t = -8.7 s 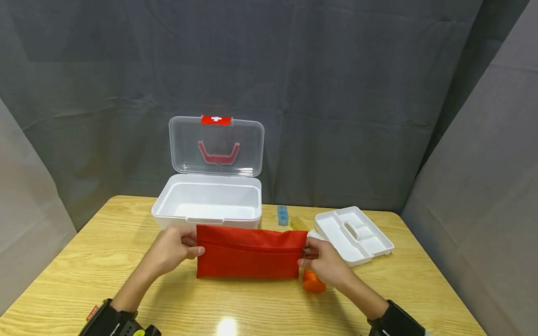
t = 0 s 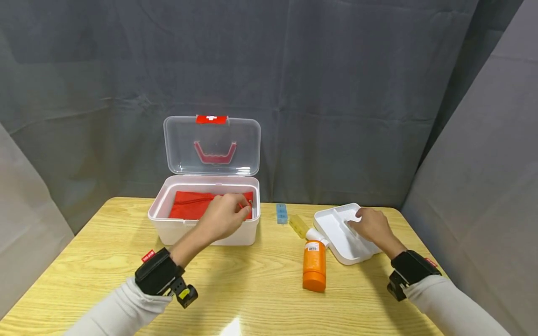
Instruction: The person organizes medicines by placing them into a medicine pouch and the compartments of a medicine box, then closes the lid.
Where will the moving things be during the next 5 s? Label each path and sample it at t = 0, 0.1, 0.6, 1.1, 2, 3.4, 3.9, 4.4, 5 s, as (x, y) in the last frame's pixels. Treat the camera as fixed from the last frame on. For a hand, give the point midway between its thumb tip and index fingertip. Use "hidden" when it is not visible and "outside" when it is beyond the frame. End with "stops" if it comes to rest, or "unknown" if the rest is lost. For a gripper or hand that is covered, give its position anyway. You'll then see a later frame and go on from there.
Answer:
white compartment tray: (350, 232) (350, 232) (349, 232) (351, 231) (323, 223) (269, 262) (267, 272) (266, 275) (266, 276)

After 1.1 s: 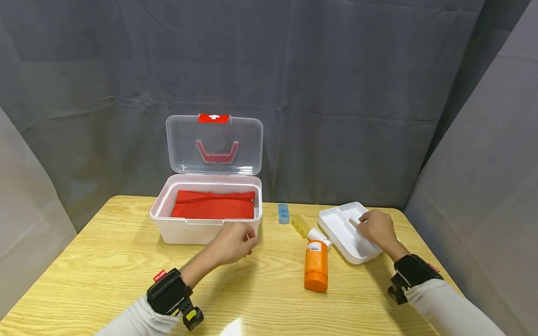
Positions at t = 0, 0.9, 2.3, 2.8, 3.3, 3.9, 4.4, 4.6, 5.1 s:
white compartment tray: (353, 231) (325, 223) (271, 262) (269, 272) (268, 275) stops
left hand: (264, 241) (262, 237) (244, 227) (243, 237) (242, 245) (241, 248) (243, 253) stops
right hand: (367, 223) (339, 214) (278, 246) (274, 258) (274, 262) (273, 262) (273, 262) (274, 261) (298, 241)

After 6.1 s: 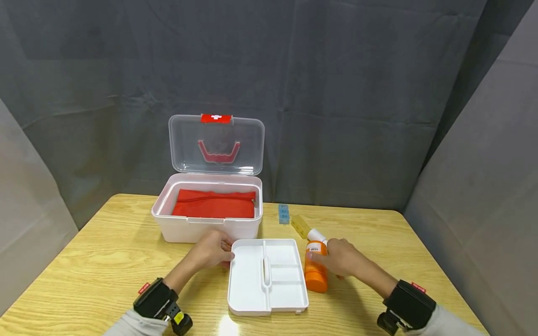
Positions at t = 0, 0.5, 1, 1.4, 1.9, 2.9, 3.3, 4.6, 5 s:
orange medicine bottle: (316, 267) (315, 267) (312, 266) (313, 267) (309, 253) (251, 248) (245, 260) (245, 267) (246, 268)
right hand: (323, 258) (322, 262) (319, 261) (320, 262) (315, 250) (264, 248) (253, 256) stops

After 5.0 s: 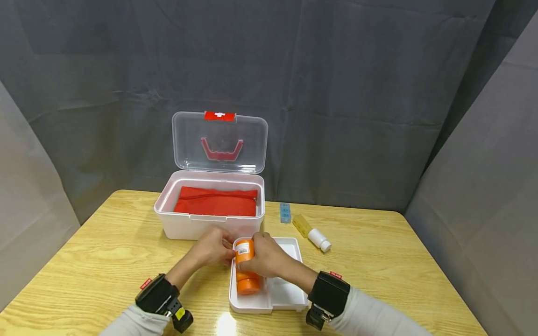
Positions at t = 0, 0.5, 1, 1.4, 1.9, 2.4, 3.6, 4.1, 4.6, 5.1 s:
small white medicine bottle: (319, 240) (319, 240) (319, 240) (319, 240) (319, 240) (319, 240) (317, 238) (299, 248) (287, 266) (284, 270)
right hand: (253, 256) (254, 254) (255, 250) (265, 241) (300, 222) (325, 226) (323, 236) (305, 246) (295, 263) (292, 269)

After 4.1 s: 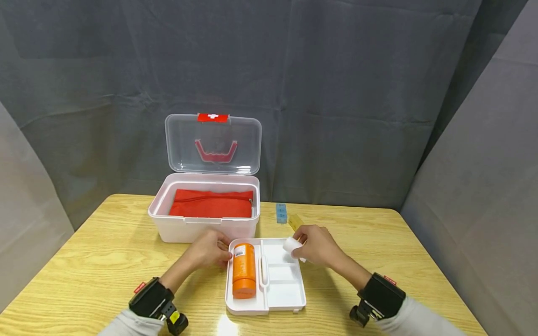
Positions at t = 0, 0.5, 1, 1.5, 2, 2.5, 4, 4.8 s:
small white medicine bottle: (294, 248) (283, 267) (280, 271) stops
right hand: (301, 246) (291, 263) (288, 269) (287, 268) (288, 262) (301, 230) (310, 225) (317, 223)

